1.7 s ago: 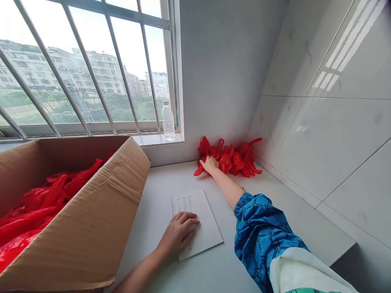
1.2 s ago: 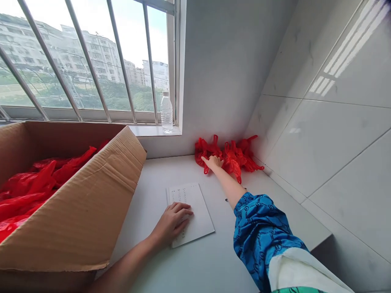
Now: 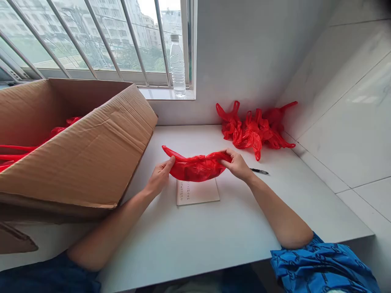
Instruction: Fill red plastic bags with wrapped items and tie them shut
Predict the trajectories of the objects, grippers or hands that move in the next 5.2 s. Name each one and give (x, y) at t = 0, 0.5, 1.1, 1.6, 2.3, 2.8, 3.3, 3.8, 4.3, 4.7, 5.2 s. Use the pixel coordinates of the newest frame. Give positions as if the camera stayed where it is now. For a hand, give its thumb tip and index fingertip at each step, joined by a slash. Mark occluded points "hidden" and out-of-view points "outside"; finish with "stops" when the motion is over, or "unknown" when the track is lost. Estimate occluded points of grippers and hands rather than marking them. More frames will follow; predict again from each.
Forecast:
red plastic bag: (197, 168) (199, 169) (194, 182) (192, 173) (193, 175) (197, 176) stops
left hand: (175, 159)/(183, 166) (194, 164)/(197, 153) (191, 172)/(190, 173) (187, 161)/(186, 161) (186, 163)/(190, 156) (201, 182)/(200, 162) stops
right hand: (217, 162)/(215, 158) (209, 165)/(206, 165) (207, 176)/(211, 176) (215, 172)/(219, 175) (211, 165)/(214, 165) (196, 174)/(203, 158) (197, 174)/(202, 159) unknown

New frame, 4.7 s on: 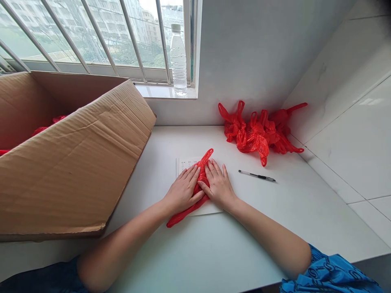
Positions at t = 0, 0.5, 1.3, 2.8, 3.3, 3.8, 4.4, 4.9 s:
red plastic bag: (200, 185) (200, 185) (184, 209) hidden hidden hidden hidden hidden
red plastic bag: (232, 129) (232, 129) (232, 129) (232, 129) (232, 129) (219, 144) (195, 175) (201, 182)
left hand: (204, 191)/(203, 170) (205, 191)/(204, 170) (176, 205)/(170, 210) unknown
right hand: (199, 181)/(204, 164) (203, 178)/(205, 163) (218, 170)/(212, 167) (212, 163)/(209, 161) (213, 149)/(212, 147) unknown

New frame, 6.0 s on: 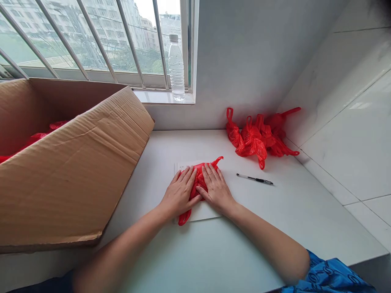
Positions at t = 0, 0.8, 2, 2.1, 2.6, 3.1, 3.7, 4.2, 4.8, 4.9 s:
red plastic bag: (197, 184) (197, 184) (197, 185) (197, 185) (197, 185) (198, 185) (208, 185) (201, 197) (162, 224) (181, 199)

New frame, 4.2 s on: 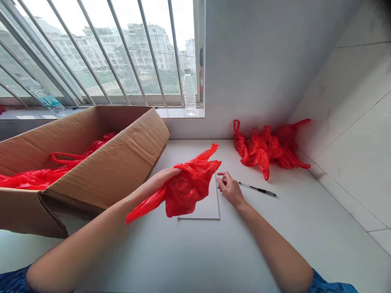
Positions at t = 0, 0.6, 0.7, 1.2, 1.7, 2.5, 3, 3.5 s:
red plastic bag: (185, 187) (174, 200) (187, 190) (201, 194) (196, 197) (198, 196) (197, 197) (195, 197)
left hand: (184, 167)/(186, 177) (168, 201)/(171, 194) (182, 201)/(185, 188) (190, 202)/(190, 196) (193, 208)/(196, 199) (194, 204)/(193, 197) (196, 206)/(195, 199) (194, 204)/(194, 198)
right hand: (218, 178)/(217, 176) (213, 188)/(215, 190) (214, 189)/(216, 191) (214, 190)/(216, 191) (197, 208)/(202, 210) (205, 203)/(212, 209) unknown

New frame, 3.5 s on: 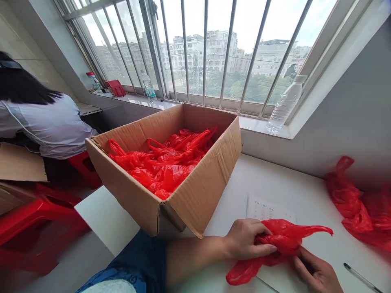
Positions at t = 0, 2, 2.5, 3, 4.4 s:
red plastic bag: (346, 195) (346, 195) (355, 176) (328, 177) (285, 223)

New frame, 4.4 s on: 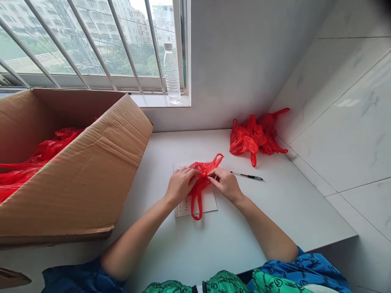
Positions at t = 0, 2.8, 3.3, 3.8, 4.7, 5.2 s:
left hand: (196, 176)/(199, 175) (185, 172)/(185, 171) (190, 177)/(192, 176) (190, 195)/(194, 174) (194, 182)/(193, 172) (193, 180)/(193, 171)
right hand: (210, 177)/(210, 177) (207, 166)/(205, 171) (206, 171)/(207, 175) (209, 171)/(204, 169) (204, 173)/(200, 167) (198, 179)/(195, 174)

